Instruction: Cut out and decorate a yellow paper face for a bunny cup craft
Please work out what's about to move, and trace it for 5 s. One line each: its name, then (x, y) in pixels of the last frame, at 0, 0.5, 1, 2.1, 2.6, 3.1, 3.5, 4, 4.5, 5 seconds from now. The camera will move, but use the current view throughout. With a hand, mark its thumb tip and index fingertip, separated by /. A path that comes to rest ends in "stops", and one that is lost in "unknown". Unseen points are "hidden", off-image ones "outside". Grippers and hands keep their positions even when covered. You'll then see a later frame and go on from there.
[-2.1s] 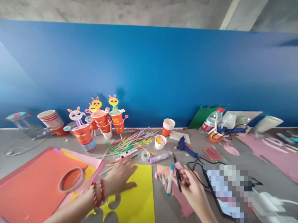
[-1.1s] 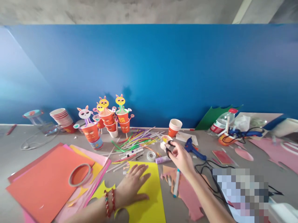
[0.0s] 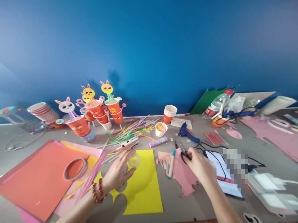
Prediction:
small clear tape roll: (135, 160) (140, 161) (151, 168) (151, 179) (143, 156) (143, 156) (141, 157) (133, 167) stops
left hand: (133, 167)/(135, 151) (139, 168)/(139, 152) (149, 174)/(153, 161) (148, 177)/(154, 174) (141, 162)/(144, 148) (135, 172)/(139, 165) (125, 182)/(130, 174) (125, 187)/(131, 176) (125, 186)/(130, 176) (133, 192)/(139, 171)
right hand: (184, 155)/(189, 157) (173, 158)/(176, 160) (167, 160)/(167, 166) (172, 154)/(169, 155) (173, 160)/(170, 159) (148, 161)/(143, 150) (144, 163)/(141, 152) (139, 171)/(134, 161) (139, 171)/(136, 161) (140, 172)/(136, 159)

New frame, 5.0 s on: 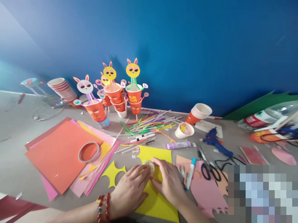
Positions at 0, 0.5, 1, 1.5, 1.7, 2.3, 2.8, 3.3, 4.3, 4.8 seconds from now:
black and white pen: (200, 153) (200, 153) (200, 153) (227, 148) (214, 170) (167, 157) (166, 159) (170, 176) (159, 195) (169, 187)
left hand: (146, 192)/(155, 173) (147, 185)/(153, 174) (142, 183)/(153, 173) (142, 186)/(154, 173) (143, 187)/(155, 173) (144, 186)/(154, 173) (145, 187)/(154, 173) (145, 187)/(154, 173) (135, 182)/(154, 173) (138, 181)/(154, 173)
right hand: (155, 174)/(153, 159) (189, 162)/(191, 169) (202, 155)/(206, 160) (231, 147)/(233, 144) (207, 154)/(202, 150) (162, 159)/(160, 161) (160, 160)/(159, 164) (164, 173)/(162, 177) (154, 188)/(150, 192) (162, 182)/(159, 185)

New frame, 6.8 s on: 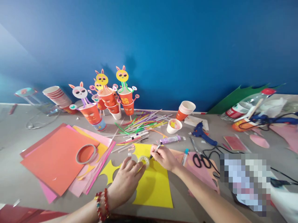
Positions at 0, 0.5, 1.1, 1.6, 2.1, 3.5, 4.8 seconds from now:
black and white pen: (156, 151) (164, 178) (140, 188) (139, 187) (154, 189) (132, 152) (176, 171)
left hand: (138, 174)/(147, 166) (137, 173)/(148, 167) (136, 164)/(145, 167) (136, 165)/(144, 167) (135, 164)/(145, 167) (129, 174)/(145, 164) (139, 164)/(142, 163)
right hand: (153, 151)/(154, 156) (157, 174)/(154, 178) (139, 179)/(138, 181) (137, 177)/(137, 180) (151, 182)/(150, 190) (132, 154)/(132, 157) (168, 166)/(162, 159)

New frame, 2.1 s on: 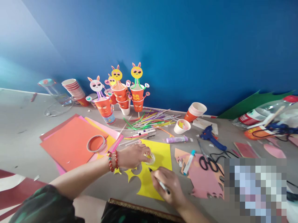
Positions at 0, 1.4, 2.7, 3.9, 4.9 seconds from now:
small clear tape roll: (150, 159) (150, 159) (149, 157) (163, 136) (162, 137)
black and white pen: (160, 182) (139, 147) (181, 168) (197, 177) (189, 138)
left hand: (142, 158)/(151, 162) (135, 167)/(150, 160) (145, 159)/(148, 158) (157, 137)/(162, 133) (141, 152)/(143, 155)
right hand: (157, 176)/(156, 183) (139, 149)/(139, 152) (175, 163)/(169, 156) (197, 174)/(189, 163) (192, 151)/(188, 152)

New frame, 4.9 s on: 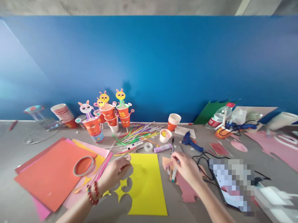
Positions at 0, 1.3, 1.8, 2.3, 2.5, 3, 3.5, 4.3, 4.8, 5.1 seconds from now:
black-handled scissors: (183, 152) (183, 152) (183, 152) (183, 152) (183, 152) (189, 162) (194, 160) (146, 211) (152, 195) (153, 193)
yellow paper sheet: (142, 184) (142, 185) (149, 183) (136, 164) (131, 158) (138, 167) (140, 166) (124, 151) (127, 164) (128, 166)
left hand: (129, 165)/(132, 168) (131, 196)/(132, 177) (120, 164)/(121, 157) unknown
right hand: (174, 156)/(172, 158) (158, 165)/(158, 156) (160, 164)/(157, 159) (173, 155)/(169, 152) (187, 165)/(186, 167) (189, 164)/(194, 166) (194, 164)/(197, 164) (150, 220)/(144, 218) (157, 194)/(147, 207) (155, 193)/(149, 212)

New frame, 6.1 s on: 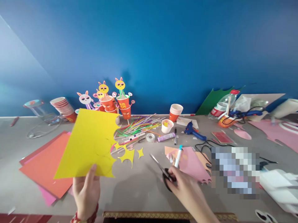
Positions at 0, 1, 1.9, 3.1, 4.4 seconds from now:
black-handled scissors: (165, 173) (164, 183) stops
yellow paper sheet: (89, 144) (99, 149) (100, 149) (102, 150) hidden
jagged yellow paper scrap: (127, 155) (124, 156) (139, 162) (149, 139) (176, 114)
left hand: (99, 165)/(92, 156) (97, 168)/(94, 162) (98, 168)/(95, 163) (97, 166)/(97, 161) unknown
right hand: (165, 178)/(169, 179) (127, 160)/(127, 152) (147, 159)/(143, 157) (155, 140)/(154, 134) (181, 112)/(175, 113)

